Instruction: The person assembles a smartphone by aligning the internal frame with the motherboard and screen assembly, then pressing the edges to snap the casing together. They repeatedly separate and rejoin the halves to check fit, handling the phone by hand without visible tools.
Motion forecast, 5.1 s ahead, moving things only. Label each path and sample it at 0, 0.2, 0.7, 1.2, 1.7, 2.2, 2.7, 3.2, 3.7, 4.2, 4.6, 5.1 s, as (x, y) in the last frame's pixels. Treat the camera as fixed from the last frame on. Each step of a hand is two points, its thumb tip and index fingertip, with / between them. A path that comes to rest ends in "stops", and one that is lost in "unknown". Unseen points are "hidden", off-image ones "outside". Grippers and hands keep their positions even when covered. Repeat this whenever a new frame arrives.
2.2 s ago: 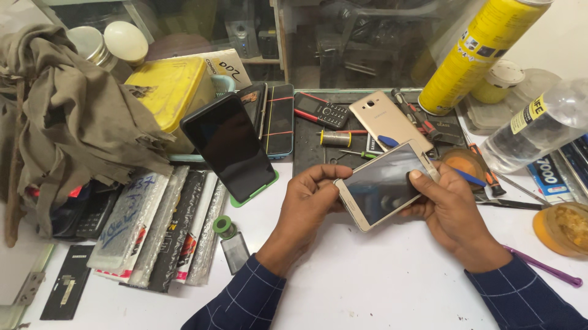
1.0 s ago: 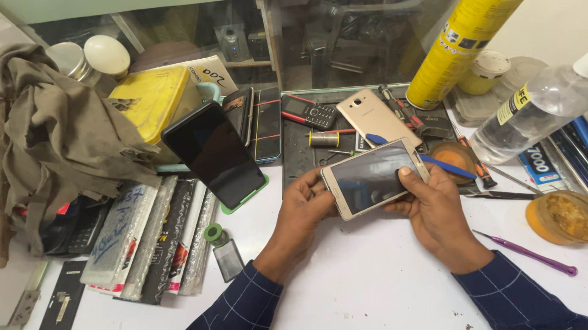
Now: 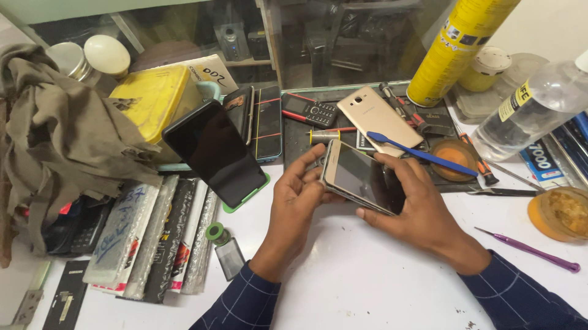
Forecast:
gold smartphone with silver frame: (366, 180) (361, 181) (358, 186) (364, 194) (373, 203) (371, 207) (374, 216) (375, 213) (373, 219) (377, 182) (382, 177) (363, 181)
left hand: (321, 180)/(323, 147) (326, 182)/(322, 149) (322, 180)/(319, 153) (318, 172)/(338, 177) (344, 181)/(360, 191) (338, 187)/(354, 181) (343, 192)/(360, 189) (342, 191)/(360, 183) (346, 185)/(365, 203) (332, 180)/(346, 165) (355, 192)/(367, 178) (346, 187)/(345, 170)
right hand: (361, 216)/(377, 157) (360, 223)/(374, 165) (354, 229)/(375, 168) (357, 231)/(371, 165) (355, 234)/(362, 175) (355, 230)/(360, 186) (354, 239)/(357, 197) (356, 242)/(358, 189) (357, 247)/(355, 193) (427, 168)/(436, 158) (407, 170)/(381, 170) (364, 228)/(377, 168)

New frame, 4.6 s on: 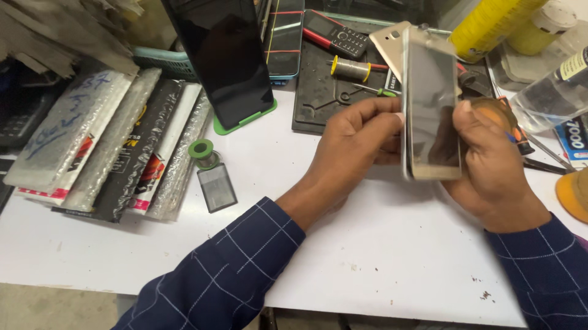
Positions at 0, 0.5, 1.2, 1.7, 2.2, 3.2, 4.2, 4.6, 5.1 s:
gold smartphone with silver frame: (431, 105) (404, 107) (402, 111) (393, 118) (396, 123) (398, 122) (394, 118) (391, 129) (398, 125)
left hand: (396, 115)/(409, 105) (382, 109)/(379, 94) (378, 121)/(361, 69) (367, 125)/(348, 71) (346, 101)/(349, 82) (379, 125)/(357, 72) (379, 139)/(353, 63) (379, 139)/(353, 68) (380, 128)/(362, 67)
right hand: (464, 100)/(425, 101) (393, 167)/(423, 95) (389, 171)/(431, 92) (386, 174)/(417, 104) (392, 175)/(421, 101) (396, 165)/(417, 111) (389, 171)/(425, 106) (391, 172)/(415, 115) (397, 168)/(421, 114)

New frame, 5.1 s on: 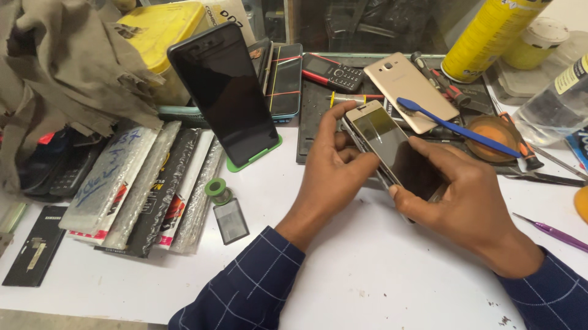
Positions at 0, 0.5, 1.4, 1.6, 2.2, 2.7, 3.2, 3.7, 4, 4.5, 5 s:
gold smartphone with silver frame: (392, 153) (389, 159) (391, 155) (392, 151) (422, 148) (423, 152) (412, 164) (406, 151) (406, 154) stops
left hand: (374, 158)/(354, 103) (372, 160)/(355, 108) (337, 118)/(353, 122) (337, 110)/(355, 130) (384, 146)/(392, 156) (409, 168)/(408, 162) (402, 159)/(401, 164) (386, 149)/(388, 155) (393, 153)/(392, 160) (397, 162)/(400, 167) (396, 152)/(398, 161)
right hand: (396, 194)/(415, 141) (396, 197)/(413, 147) (402, 200)/(412, 130) (410, 192)/(432, 115) (467, 125)/(448, 116) (438, 144)/(440, 109) (421, 155)/(412, 128) (416, 167)/(417, 122) (407, 175)/(416, 124) stops

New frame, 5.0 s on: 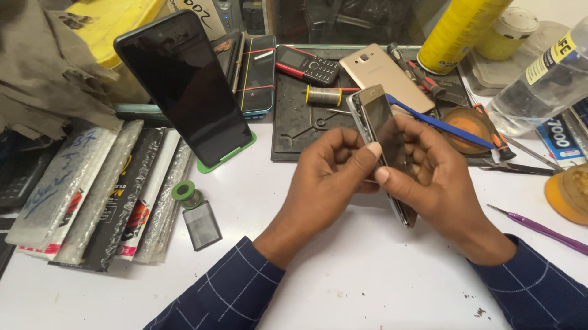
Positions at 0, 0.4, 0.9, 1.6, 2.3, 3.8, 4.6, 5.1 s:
gold smartphone with silver frame: (383, 153) (380, 157) (390, 162) (421, 127) (427, 132) (424, 140) (403, 162) (394, 168)
left hand: (370, 149)/(372, 159) (371, 164)/(373, 165) (378, 163)/(379, 162) (404, 197)/(407, 172) (411, 197)/(407, 154) (420, 199)/(392, 127) (401, 182)/(370, 126) (364, 150)/(354, 147)
right hand: (382, 176)/(390, 122) (381, 177)/(387, 125) (385, 170)/(409, 111) (413, 149)/(471, 94) (431, 127)/(438, 97) (437, 148)/(427, 105) (405, 148)/(405, 127) (391, 154)/(401, 132)

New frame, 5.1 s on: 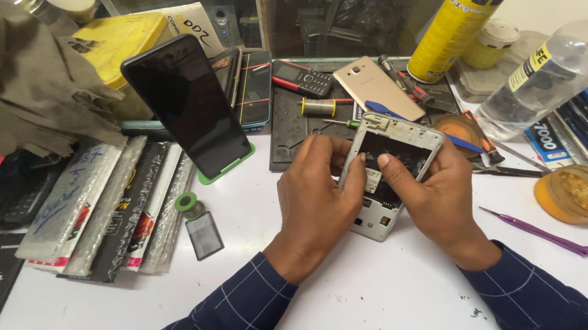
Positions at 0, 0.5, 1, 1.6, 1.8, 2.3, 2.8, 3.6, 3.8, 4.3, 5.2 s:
gold smartphone with silver frame: (389, 174) (385, 175) (396, 168) (404, 164) (401, 161) (400, 163) (396, 148) (412, 150) (417, 149) (410, 153) (349, 137)
left hand: (359, 158)/(349, 155) (360, 156)/(347, 151) (366, 168)/(356, 153) (364, 167)/(352, 157) (363, 166)/(345, 162) (365, 172)/(345, 165) (357, 169)/(340, 162) (385, 164)/(378, 131) (393, 168)/(383, 125) (389, 201)/(386, 103) (353, 150)/(306, 83)
right hand: (385, 161)/(394, 140) (383, 158)/(392, 136) (393, 151)/(404, 130) (397, 159)/(419, 138) (389, 160)/(409, 140) (384, 170)/(402, 149) (380, 161)/(441, 113) (413, 155)/(468, 123) (432, 145)/(471, 118) (409, 146)/(418, 104) (377, 167)/(379, 165)

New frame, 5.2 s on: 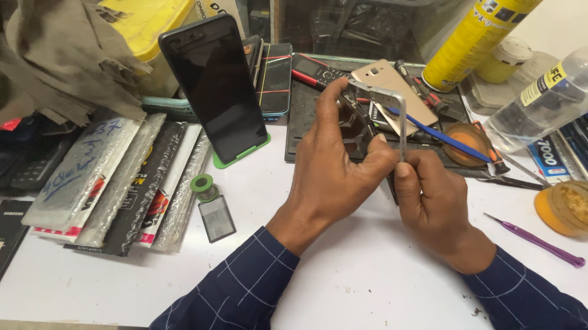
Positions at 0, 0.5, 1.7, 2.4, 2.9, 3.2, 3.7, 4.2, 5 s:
gold smartphone with silver frame: (375, 133) (376, 132) (370, 135) (370, 137) (374, 140) (395, 153) (395, 162) (405, 167) (395, 168)
left hand: (382, 144)/(341, 75) (408, 144)/(346, 68) (392, 134)/(327, 83) (394, 139)/(341, 82) (396, 144)/(348, 77) (395, 145)/(355, 83) (399, 150)/(366, 102) (417, 171)/(380, 112) (402, 165)/(388, 114)
right hand: (397, 165)/(397, 163) (407, 157)/(405, 157) (424, 152)/(400, 156) (394, 191)/(394, 161) (408, 177)/(395, 154) (415, 147)/(390, 150) (402, 158)/(389, 153) (401, 165)/(393, 155) (407, 156)/(393, 164)

